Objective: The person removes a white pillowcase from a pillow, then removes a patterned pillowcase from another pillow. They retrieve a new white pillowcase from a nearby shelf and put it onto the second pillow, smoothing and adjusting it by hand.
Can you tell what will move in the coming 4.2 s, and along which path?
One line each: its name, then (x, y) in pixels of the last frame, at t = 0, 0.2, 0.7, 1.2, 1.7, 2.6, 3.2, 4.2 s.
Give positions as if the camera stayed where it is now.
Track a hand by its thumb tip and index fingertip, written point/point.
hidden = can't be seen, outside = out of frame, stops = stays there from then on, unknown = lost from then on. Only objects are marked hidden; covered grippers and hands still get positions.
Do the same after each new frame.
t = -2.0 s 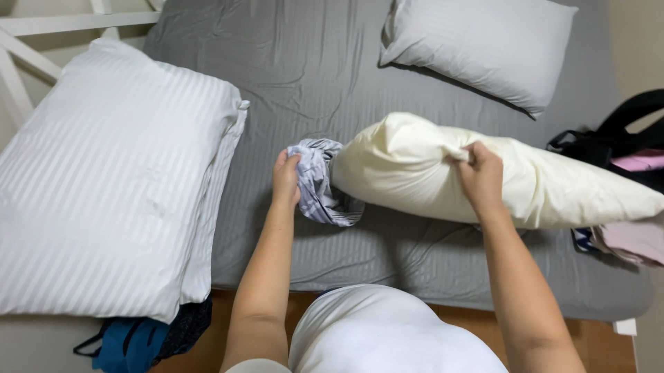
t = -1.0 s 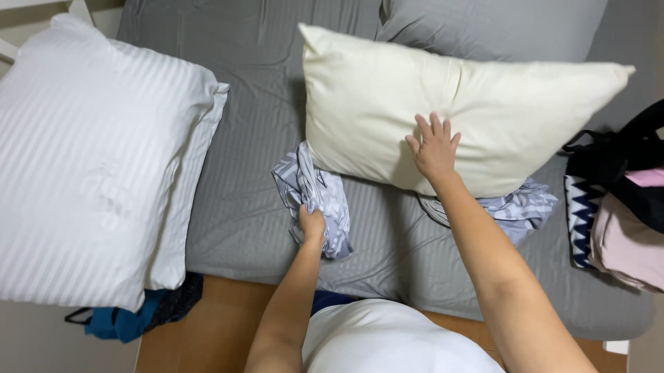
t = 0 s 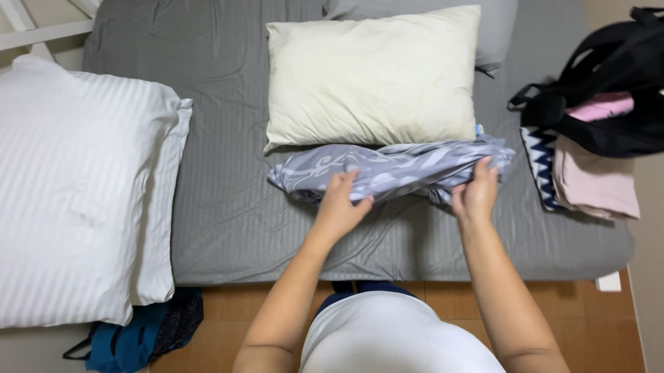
cream pillow: (373, 83) (373, 83) (373, 83) (373, 83) (373, 83) (350, 116) (343, 144) (343, 144)
lavender patterned pillowcase: (389, 171) (408, 175) (533, 171) (493, 201) stops
left hand: (360, 193)/(353, 172) (396, 219)/(396, 214) (512, 168)/(523, 158) (418, 158)/(420, 158) (345, 143)/(349, 152) (307, 155)/(310, 158) (364, 149)/(363, 134) (309, 92)/(297, 89)
right hand: (485, 156)/(478, 144) (550, 161)/(542, 149) outside (473, 171)/(469, 168) (419, 135)/(411, 152) (405, 152)/(401, 164) (371, 153)/(367, 143) (379, 93)/(382, 81)

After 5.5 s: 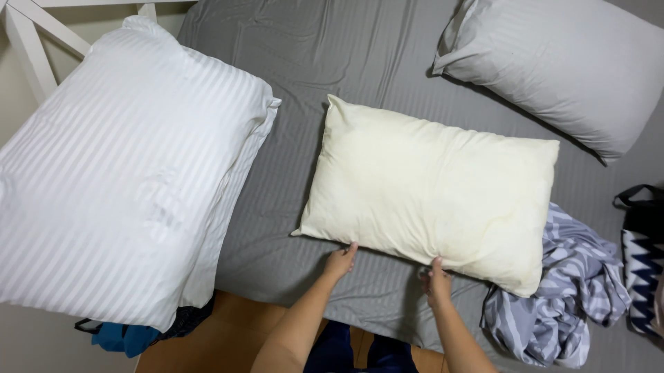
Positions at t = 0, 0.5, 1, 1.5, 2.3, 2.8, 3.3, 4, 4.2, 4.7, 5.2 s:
cream pillow: (427, 193) (442, 182) (430, 235) (407, 181) (402, 162) stops
left hand: (356, 246)/(349, 257) (365, 199)/(369, 209) (355, 177)/(361, 187) (371, 174)/(355, 156) (377, 221)/(369, 203) (310, 293)/(304, 285) outside outside outside outside outside
right hand: (439, 257)/(435, 264) (502, 228)/(487, 229) (497, 209)/(490, 224) (449, 195)/(461, 188) (447, 204)/(450, 186) (356, 285)/(353, 278) outside outside outside outside outside

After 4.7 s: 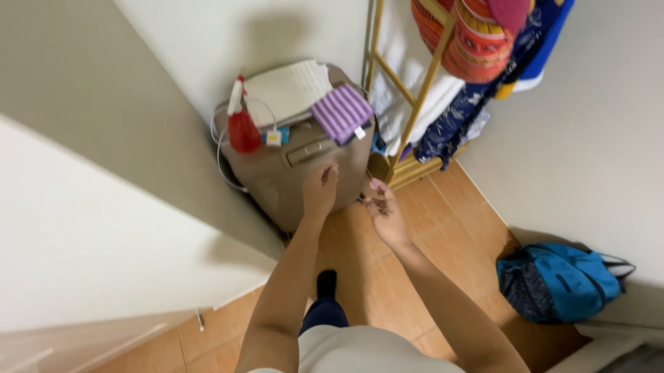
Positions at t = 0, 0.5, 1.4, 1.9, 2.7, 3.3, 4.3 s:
white striped pillowcase: (285, 92) (285, 92) (493, 127) (563, 321) outside outside outside
left hand: (335, 168)/(336, 165) (334, 134)/(335, 128) (421, 128)/(431, 124) (550, 310)/(560, 294) outside outside outside
right hand: (368, 200)/(374, 179) (356, 173)/(365, 157) (492, 175)/(459, 162) (546, 319)/(542, 306) outside outside outside

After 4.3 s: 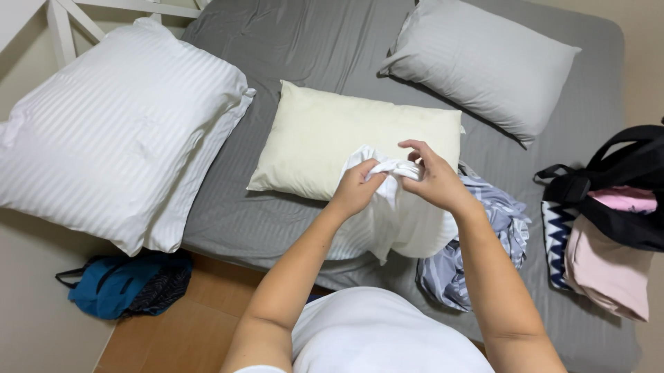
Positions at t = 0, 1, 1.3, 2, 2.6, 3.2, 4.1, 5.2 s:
white striped pillowcase: (392, 207) (340, 157) (337, 157) (340, 177) (340, 173) (325, 132) (323, 178) (284, 144)
left hand: (386, 176)/(388, 174) (293, 109)/(290, 110) (290, 107)/(288, 107) (364, 138)/(370, 142) (360, 121)/(361, 102) (271, 78)/(271, 72) (321, 129)/(320, 130) (224, 84)/(226, 78)
right hand: (400, 180)/(402, 146) (413, 131)/(395, 130) (387, 148)/(386, 132) (375, 127)/(381, 109) (370, 131)/(375, 117) (417, 132)/(426, 117) (336, 134)/(332, 126) (337, 102)/(337, 102)

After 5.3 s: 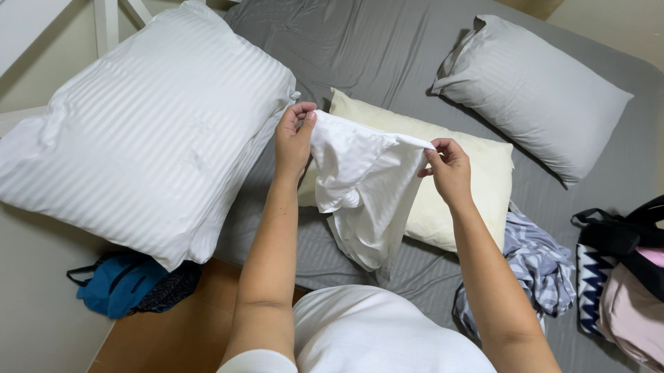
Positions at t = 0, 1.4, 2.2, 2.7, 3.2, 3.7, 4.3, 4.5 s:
white striped pillowcase: (365, 186) (391, 203) (406, 213) (395, 221) (398, 198) (404, 188) (369, 184) (366, 190)
left hand: (314, 114)/(315, 107) (377, 136)/(386, 138) (378, 171)/(388, 173) (365, 183)/(368, 179) (397, 154)/(409, 155) (409, 171)/(421, 173) (360, 141)/(358, 144) (332, 143)/(316, 133)
right hand: (427, 147)/(427, 147) (447, 179)/(431, 179) (441, 181)/(445, 171) (427, 179)/(419, 179) (381, 204)/(380, 189) (386, 183)/(394, 156) (397, 178)/(394, 174) (412, 163)/(406, 164)

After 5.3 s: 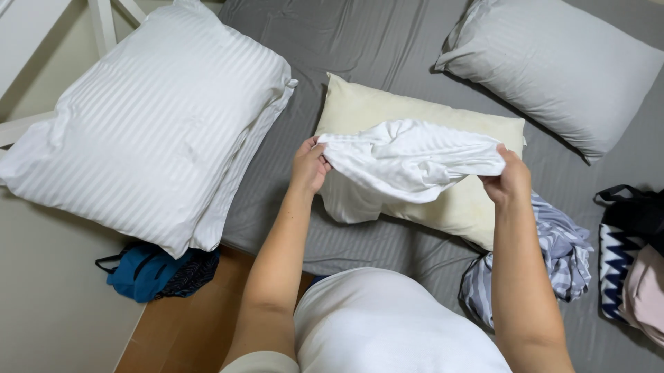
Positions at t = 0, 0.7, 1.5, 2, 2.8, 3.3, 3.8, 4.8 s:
white striped pillowcase: (403, 164) (361, 184) (379, 178) (371, 174) (304, 151) (276, 98) (286, 86) (283, 63)
left hand: (322, 143)/(324, 137) (346, 122)/(348, 110) (337, 132)/(341, 145) (302, 126)/(307, 133) (297, 101)/(303, 94) outside (319, 128)/(309, 115) (299, 69)/(300, 59)
right hand: (498, 143)/(486, 141) (378, 181)/(378, 182) (439, 140)/(436, 141) (423, 135)/(414, 150) (360, 79)/(353, 77) (315, 153)/(313, 162) (347, 71)/(330, 77) (330, 61)/(330, 72)

